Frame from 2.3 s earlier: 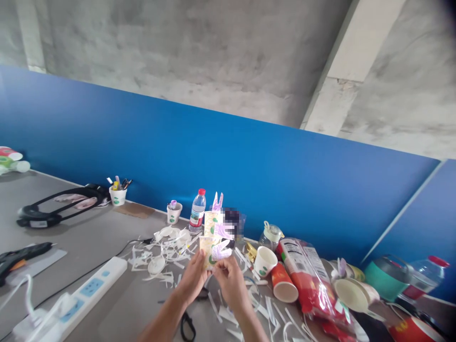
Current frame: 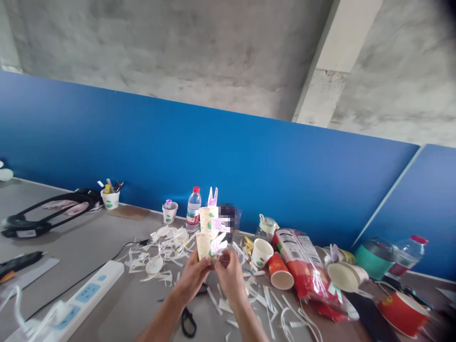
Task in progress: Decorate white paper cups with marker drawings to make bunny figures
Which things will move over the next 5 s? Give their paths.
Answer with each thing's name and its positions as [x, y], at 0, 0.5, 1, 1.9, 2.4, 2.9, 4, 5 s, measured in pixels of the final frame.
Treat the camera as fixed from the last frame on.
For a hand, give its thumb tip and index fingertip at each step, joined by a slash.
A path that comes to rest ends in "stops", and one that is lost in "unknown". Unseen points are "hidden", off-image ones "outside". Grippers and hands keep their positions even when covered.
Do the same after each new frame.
stacked white paper cups with purple bunny ears: [209, 233] [209, 234] [204, 230] [208, 231] [207, 232] [204, 230] [206, 230] [199, 226]
left hand: [212, 254]/[214, 235] [209, 257]/[215, 238] [204, 247]/[205, 229] [215, 254]/[208, 239] [212, 253]/[211, 235] [209, 251]/[208, 233] [206, 250]/[210, 236] [203, 247]/[205, 231]
right hand: [216, 259]/[217, 257] [216, 257]/[221, 262] [219, 256]/[213, 262] [225, 258]/[219, 266] unknown

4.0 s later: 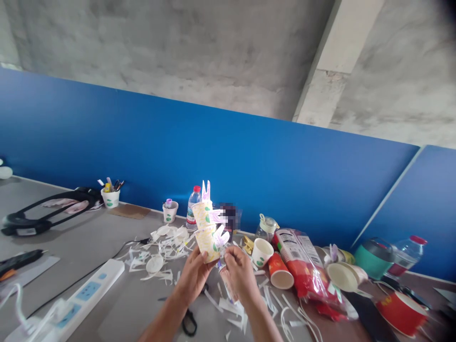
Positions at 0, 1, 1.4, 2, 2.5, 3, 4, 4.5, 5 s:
stacked white paper cups with purple bunny ears: [207, 229] [200, 225] [196, 224] [198, 226] [200, 235] [196, 235] stops
brown-colored paper cup with green logo: [227, 283] [227, 283] [227, 283] [227, 283] [225, 285] [209, 284] [215, 283] stops
left hand: [207, 249]/[211, 235] [204, 246]/[206, 230] [202, 245]/[202, 229] [201, 246]/[201, 232] [201, 252]/[206, 235] [201, 256]/[204, 241] [203, 262]/[207, 243] [204, 264]/[209, 241] [206, 260]/[215, 245]
right hand: [225, 252]/[225, 261] [220, 262]/[206, 248] [215, 268]/[203, 248] [243, 259]/[241, 246] [235, 289]/[235, 264] [225, 290]/[226, 262] [227, 288]/[227, 264] [228, 289]/[226, 264] [229, 289]/[223, 265]

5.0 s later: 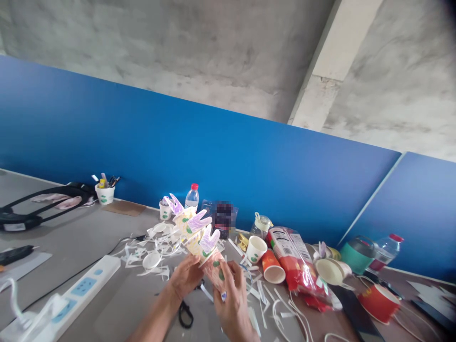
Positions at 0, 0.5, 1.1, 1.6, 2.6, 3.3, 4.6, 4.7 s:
stacked white paper cups with purple bunny ears: [194, 234] [195, 233] [196, 234] [193, 236] [202, 238] [225, 245] [242, 257] [241, 258]
brown-colored paper cup with green logo: [216, 271] [217, 270] [217, 271] [219, 273] [223, 277] [229, 295] [229, 303] [229, 303]
left hand: [203, 256]/[212, 241] [205, 254]/[217, 242] [205, 255]/[215, 242] [203, 255]/[213, 248] [215, 260]/[221, 243] [225, 273]/[228, 260] [232, 282]/[232, 266] [231, 280]/[232, 265]
right hand: [224, 284]/[220, 260] [224, 282]/[220, 260] [225, 283]/[219, 260] [217, 286]/[237, 260] [233, 276]/[229, 263] [230, 269]/[227, 263] [237, 264]/[233, 257] [236, 266]/[233, 260]

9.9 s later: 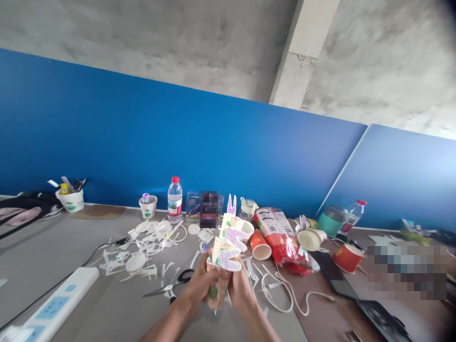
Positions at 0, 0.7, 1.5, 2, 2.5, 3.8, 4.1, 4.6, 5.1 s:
stacked white paper cups with purple bunny ears: [230, 242] [231, 241] [238, 234] [312, 207] [276, 199] [301, 218] stops
brown-colored paper cup with green logo: [217, 288] [218, 285] [232, 281] [305, 237] [298, 208] [326, 226] stops
left hand: [223, 266]/[220, 251] [224, 265]/[221, 250] [212, 255]/[221, 252] stops
right hand: [227, 249]/[223, 243] [228, 248]/[225, 241] [243, 237]/[237, 234] [305, 208]/[305, 214] [293, 210]/[289, 200] [236, 253]/[231, 242] [228, 250]/[222, 241] [210, 262]/[204, 260] [229, 252]/[221, 246]

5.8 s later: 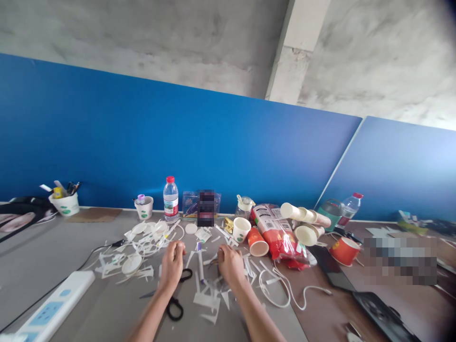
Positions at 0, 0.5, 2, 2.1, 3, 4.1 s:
right hand: [223, 251]/[217, 250] [232, 249]/[228, 239] [222, 243]/[218, 231] [221, 240]/[217, 232] [236, 245]/[229, 243] [222, 244]/[214, 247]

